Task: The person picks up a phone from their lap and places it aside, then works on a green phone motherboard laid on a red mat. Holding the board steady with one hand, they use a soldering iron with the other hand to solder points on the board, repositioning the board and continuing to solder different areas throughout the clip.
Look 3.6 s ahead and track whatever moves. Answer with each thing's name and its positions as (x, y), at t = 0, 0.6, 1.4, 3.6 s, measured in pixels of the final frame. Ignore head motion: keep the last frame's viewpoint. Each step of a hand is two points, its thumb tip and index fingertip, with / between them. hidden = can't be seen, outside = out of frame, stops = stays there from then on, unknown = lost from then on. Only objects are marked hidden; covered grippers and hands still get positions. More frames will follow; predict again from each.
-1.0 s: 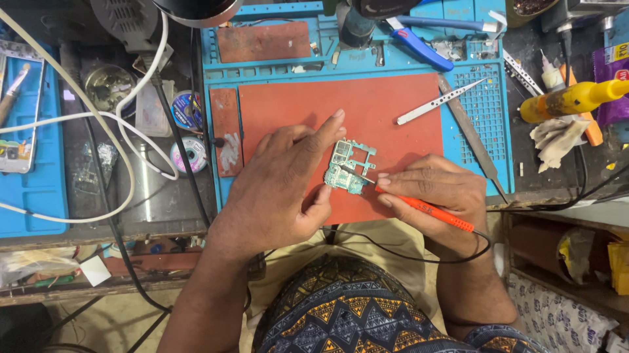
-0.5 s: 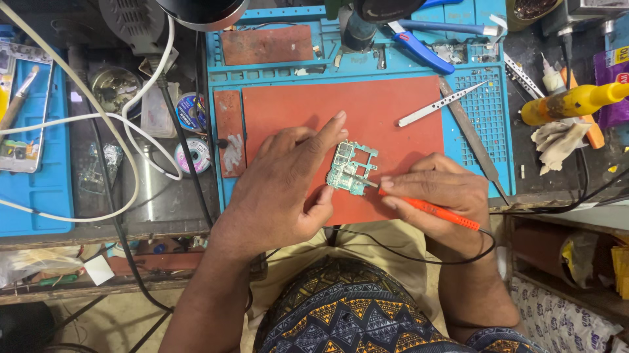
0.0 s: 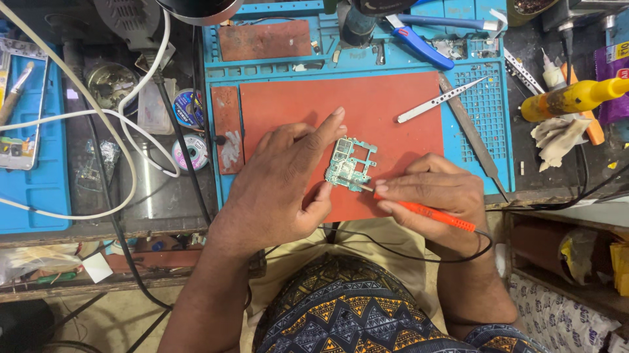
red pen-shaped soldering probe with black cable: (427, 211) (426, 211) (427, 212) (394, 217)
left hand: (327, 191)/(336, 110) (327, 191)/(336, 110) (324, 190)/(336, 108) (341, 170)/(351, 105)
right hand: (384, 206)/(383, 184) (383, 203)/(382, 181) (381, 207)/(382, 190) (370, 207)/(372, 194)

